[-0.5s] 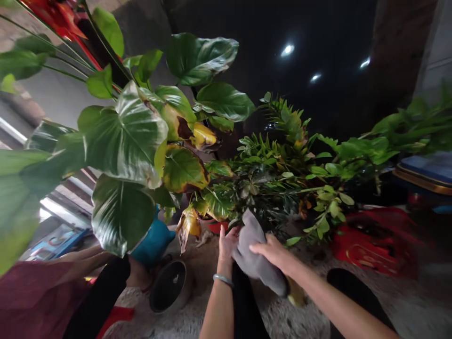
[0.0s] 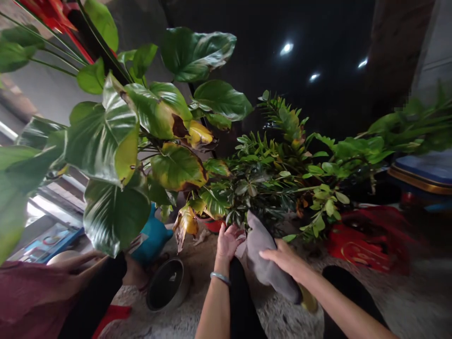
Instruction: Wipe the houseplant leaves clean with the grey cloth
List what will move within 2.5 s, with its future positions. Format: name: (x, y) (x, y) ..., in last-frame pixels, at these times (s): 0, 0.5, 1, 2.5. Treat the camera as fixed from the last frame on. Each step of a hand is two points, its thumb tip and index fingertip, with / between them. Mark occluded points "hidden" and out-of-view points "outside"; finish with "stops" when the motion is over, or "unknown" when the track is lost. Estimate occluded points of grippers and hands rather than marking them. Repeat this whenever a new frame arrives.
grey and yellow cloth: (267, 258) (262, 246) (282, 218) (307, 215)
right hand: (259, 251)/(258, 250) (258, 243)/(259, 241) (279, 214)/(279, 217) (309, 210)/(308, 205)

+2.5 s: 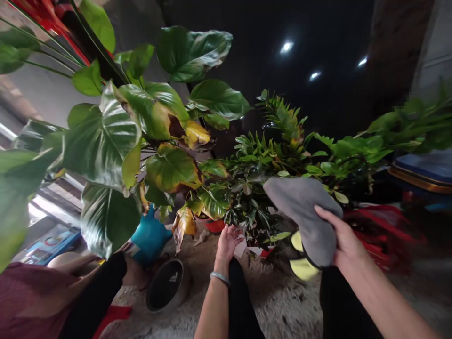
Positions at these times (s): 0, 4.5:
grey and yellow cloth: (305, 215) (278, 213)
right hand: (306, 210)/(306, 205) (276, 213)/(278, 213)

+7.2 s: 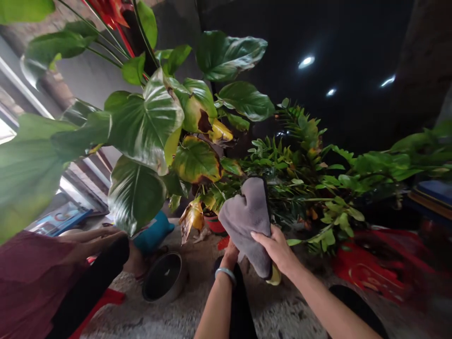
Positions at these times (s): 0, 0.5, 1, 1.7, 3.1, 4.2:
grey and yellow cloth: (250, 224) (250, 220) (248, 224) (272, 239) (307, 302) (308, 295)
right hand: (253, 234)/(252, 231) (254, 230)/(253, 228) (253, 229)/(251, 225) (270, 241)/(270, 239) (306, 290)/(304, 291) (307, 275)/(303, 279)

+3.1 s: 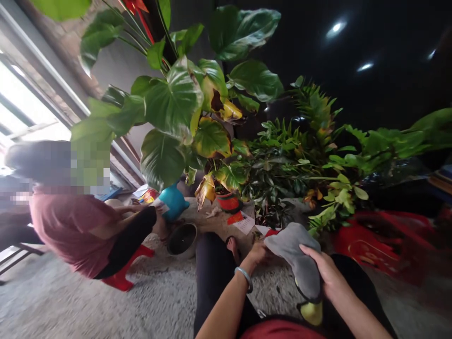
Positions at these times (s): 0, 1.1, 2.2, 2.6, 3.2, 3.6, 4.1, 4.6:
grey and yellow cloth: (298, 256) (298, 247) (279, 184) (277, 223) (273, 203) (272, 239) (279, 221) (267, 188)
left hand: (274, 249)/(273, 252) (268, 246)/(267, 250) (241, 196)/(250, 197) (243, 197)/(252, 198) unknown
right hand: (298, 247)/(297, 250) (298, 231)/(296, 237) (279, 193)/(279, 192) (277, 216)/(279, 217) (274, 204)/(274, 205) (275, 230)/(276, 233) (276, 224)/(272, 222) (301, 203)/(300, 200)

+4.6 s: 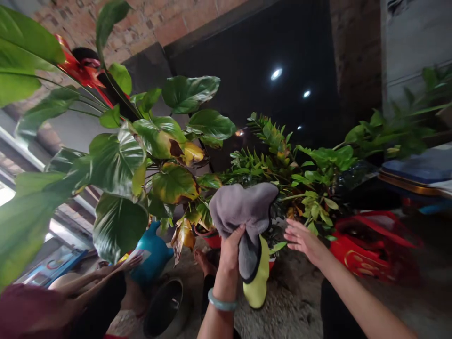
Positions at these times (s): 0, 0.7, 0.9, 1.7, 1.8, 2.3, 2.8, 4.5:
grey and yellow cloth: (245, 222) (258, 235) (273, 247) (250, 205) (263, 237) (252, 221) (244, 212) hidden
left hand: (246, 224)/(240, 219) (262, 230)/(256, 226) (270, 243)/(264, 231) (251, 209)/(246, 205) (266, 230)/(260, 225) (255, 225)/(250, 219) (244, 217)/(238, 212) unknown
right hand: (285, 228)/(283, 224) (293, 223)/(281, 226) (297, 226)/(284, 225) (297, 223)/(283, 225) (297, 225)/(283, 225) (298, 224)/(283, 225) (296, 226)/(282, 226) (291, 228)/(283, 227)

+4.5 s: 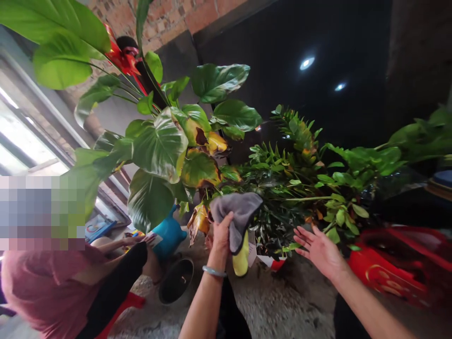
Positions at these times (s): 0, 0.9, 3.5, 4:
grey and yellow cloth: hidden (243, 222) hidden (243, 266)
right hand: (309, 229)/(300, 227) (314, 209)/(302, 210) (320, 213)/(302, 217) (321, 212)/(303, 216)

